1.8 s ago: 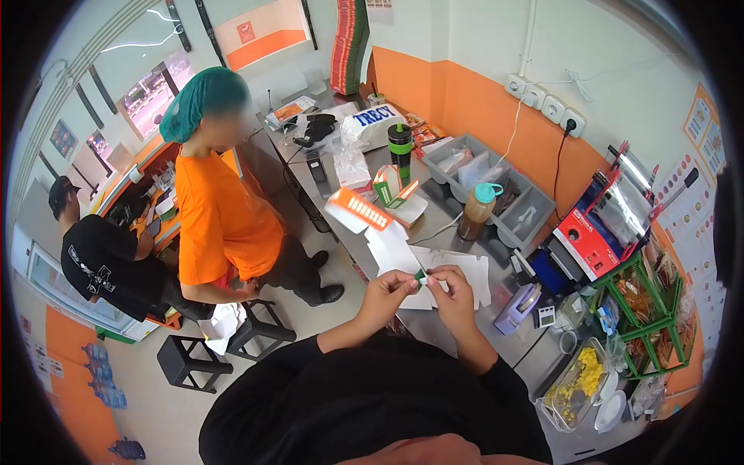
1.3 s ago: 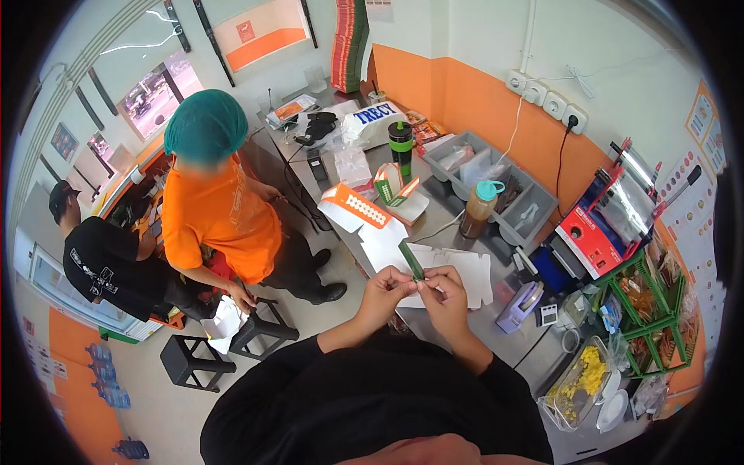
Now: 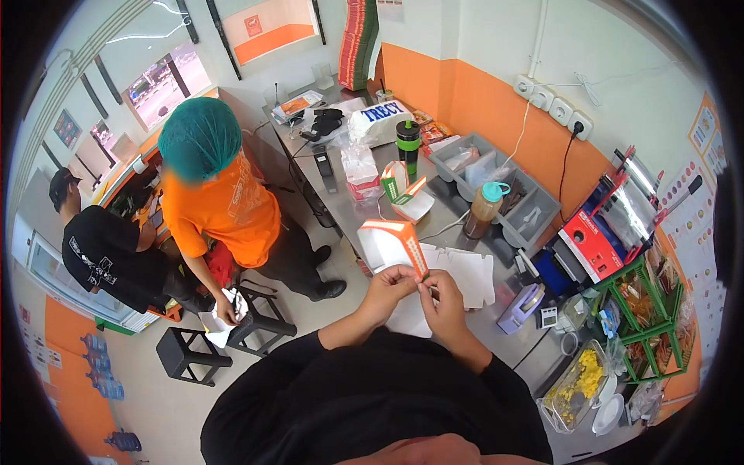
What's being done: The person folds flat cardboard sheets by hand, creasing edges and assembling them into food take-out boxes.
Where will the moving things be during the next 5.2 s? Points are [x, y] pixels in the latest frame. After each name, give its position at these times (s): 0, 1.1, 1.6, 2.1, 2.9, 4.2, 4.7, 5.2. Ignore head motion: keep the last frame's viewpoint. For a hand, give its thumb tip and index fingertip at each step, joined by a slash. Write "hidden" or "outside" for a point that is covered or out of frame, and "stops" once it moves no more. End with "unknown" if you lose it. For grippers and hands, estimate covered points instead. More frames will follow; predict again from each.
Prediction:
printed cardboard take-out box: [395, 251] [392, 273] [394, 277] [393, 280] [389, 276] [413, 246] [393, 251] [387, 256]
left hand: [416, 278]/[419, 276] [419, 285]/[418, 278] [419, 286]/[418, 278] [420, 285]/[419, 277] [416, 286]/[415, 276] [395, 250]/[410, 249] [396, 263]/[397, 259] [402, 272]/[406, 263]
right hand: [419, 290]/[428, 283] [431, 281]/[432, 279] [435, 281]/[434, 284] [432, 284]/[431, 284] [423, 290]/[429, 288] [436, 264]/[431, 244] [418, 277]/[413, 259] [413, 281]/[416, 262]

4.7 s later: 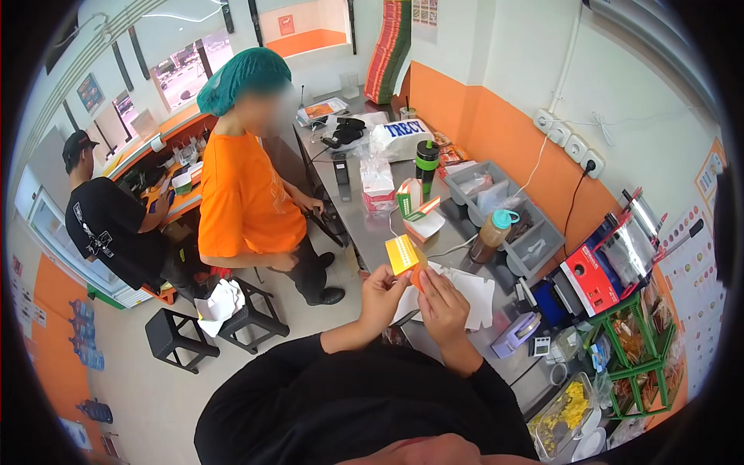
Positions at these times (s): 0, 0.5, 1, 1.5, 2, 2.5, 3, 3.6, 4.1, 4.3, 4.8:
left hand: [406, 274]/[408, 271] [412, 283]/[417, 275] [409, 280]/[406, 281] [419, 291]/[419, 287] [418, 291]/[415, 286] [421, 293]/[417, 293] [418, 288]/[416, 285] [418, 290]/[415, 283] [420, 288]/[423, 279] [414, 282]/[414, 271] [421, 294]/[419, 277]
right hand: [426, 290]/[425, 272] [422, 293]/[427, 275] [429, 292]/[429, 281] [431, 290]/[434, 277] [433, 286]/[431, 282] [431, 288]/[434, 285] [434, 286]/[436, 284] [428, 290]/[432, 287] [421, 295]/[429, 291] [412, 299]/[424, 283] [428, 288]/[432, 288]

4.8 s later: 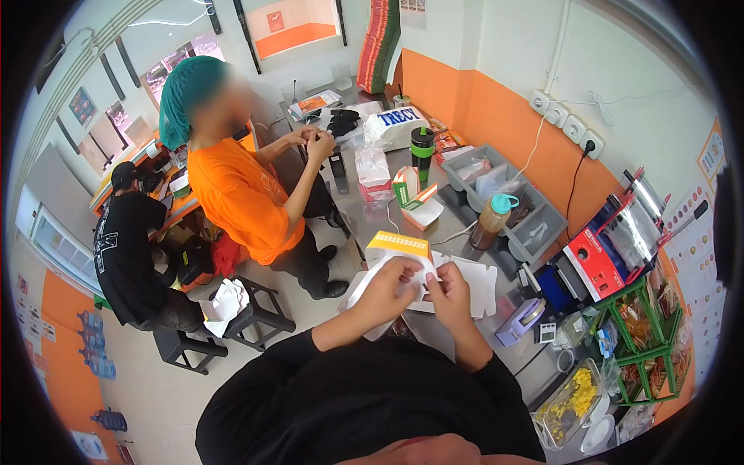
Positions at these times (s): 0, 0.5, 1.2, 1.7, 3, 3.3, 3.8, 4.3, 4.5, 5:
printed cardboard take-out box: [395, 258] [399, 273] [401, 260] [402, 261] [422, 275] [437, 284] [440, 303] [430, 300] [440, 293] [429, 280]
left hand: [418, 285]/[415, 267] [417, 277]/[418, 270] [418, 276]/[420, 276] [420, 283]/[423, 277] [381, 246]/[403, 243] [376, 249]/[401, 241] [432, 252]/[430, 257] [435, 240]/[429, 249] [440, 261]/[436, 271] [423, 267]/[421, 277]
right hand: [425, 278]/[430, 278] [431, 280]/[435, 277] [431, 280]/[428, 279] [427, 285]/[428, 282] [430, 314]/[441, 272] [455, 285]/[471, 264] [455, 251]/[461, 265] [456, 252]/[456, 270] [481, 243]/[471, 257] [444, 281]/[439, 279]

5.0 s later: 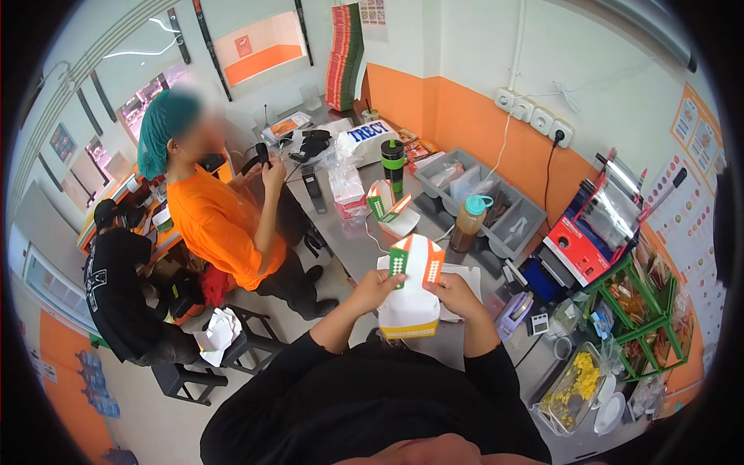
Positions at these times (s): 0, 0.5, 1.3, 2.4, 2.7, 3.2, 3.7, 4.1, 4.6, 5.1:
printed cardboard take-out box: [410, 288] [448, 295] [462, 286] [416, 296] [409, 280] [426, 246] [402, 216] stops
stack of folded take-out boxes: [392, 210] [392, 210] [399, 203] [424, 272] [410, 269] [426, 239] [399, 211] stops
printed cardboard box sheet: [463, 282] [463, 282] [463, 282] [463, 282] [463, 282] [463, 282] [463, 282] [437, 252] [421, 242] [410, 257]
left hand: [403, 276]/[403, 286] [413, 261]/[409, 248] [386, 205]/[374, 201] [411, 280]/[419, 256] [397, 259]/[399, 244] [404, 250]/[402, 253] [393, 225]/[390, 229] [411, 256]/[412, 262] [418, 271]/[425, 266] [442, 313]/[436, 306]
right hand: [425, 287]/[421, 286] [460, 305]/[457, 298] [477, 294]/[475, 287] [433, 270]/[438, 249] [426, 278]/[429, 264] [455, 267]/[449, 271] [463, 301]/[481, 291] [479, 284]/[484, 281] [449, 305]/[456, 302] [440, 306]/[446, 300]

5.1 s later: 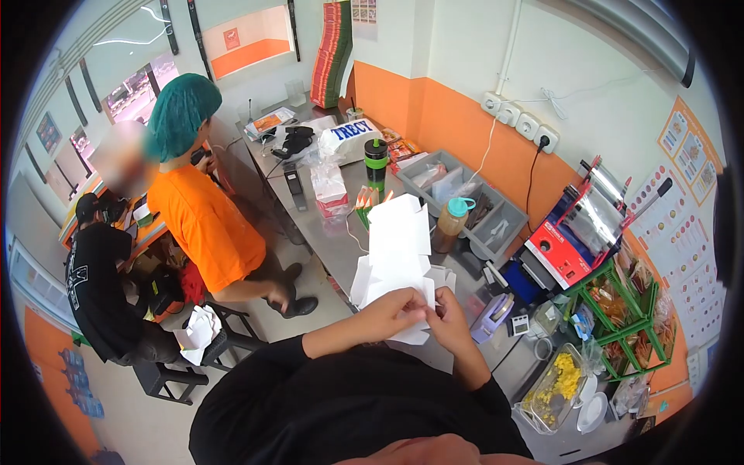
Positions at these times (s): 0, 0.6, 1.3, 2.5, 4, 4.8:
printed cardboard box sheet: [398, 262] [428, 235] [375, 249] [402, 232] [408, 279] [413, 284]
left hand: [424, 315]/[419, 308] [411, 300]/[407, 306] [412, 303]/[415, 301] [412, 299]/[417, 301] [402, 284]/[403, 284] [406, 270]/[401, 266]
right hand: [422, 307]/[428, 301] [426, 301]/[433, 302] [429, 300]/[428, 305] [411, 309]/[420, 307] [420, 299]/[423, 289] [421, 271]/[420, 258]

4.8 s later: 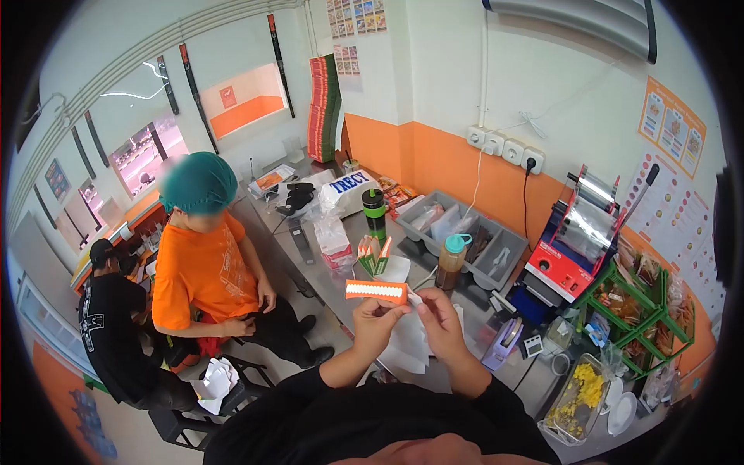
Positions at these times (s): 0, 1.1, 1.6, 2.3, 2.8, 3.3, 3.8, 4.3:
printed cardboard box sheet: [393, 314] [394, 319] [393, 321] [392, 324] [387, 314] [391, 315] [388, 326] [373, 303]
left hand: [404, 307]/[400, 305] [401, 318]/[398, 313] [395, 315]/[394, 311] [399, 319]/[395, 312] [396, 315]/[399, 308] [398, 320]/[406, 314] [383, 307]/[371, 304] [329, 276]/[322, 278]
right hand: [417, 307]/[416, 295] [412, 320]/[411, 319] [410, 318]/[410, 316] [409, 318]/[409, 318] [407, 323]/[414, 319] [408, 324]/[411, 327] [387, 350]/[398, 327] [415, 334]/[419, 316]

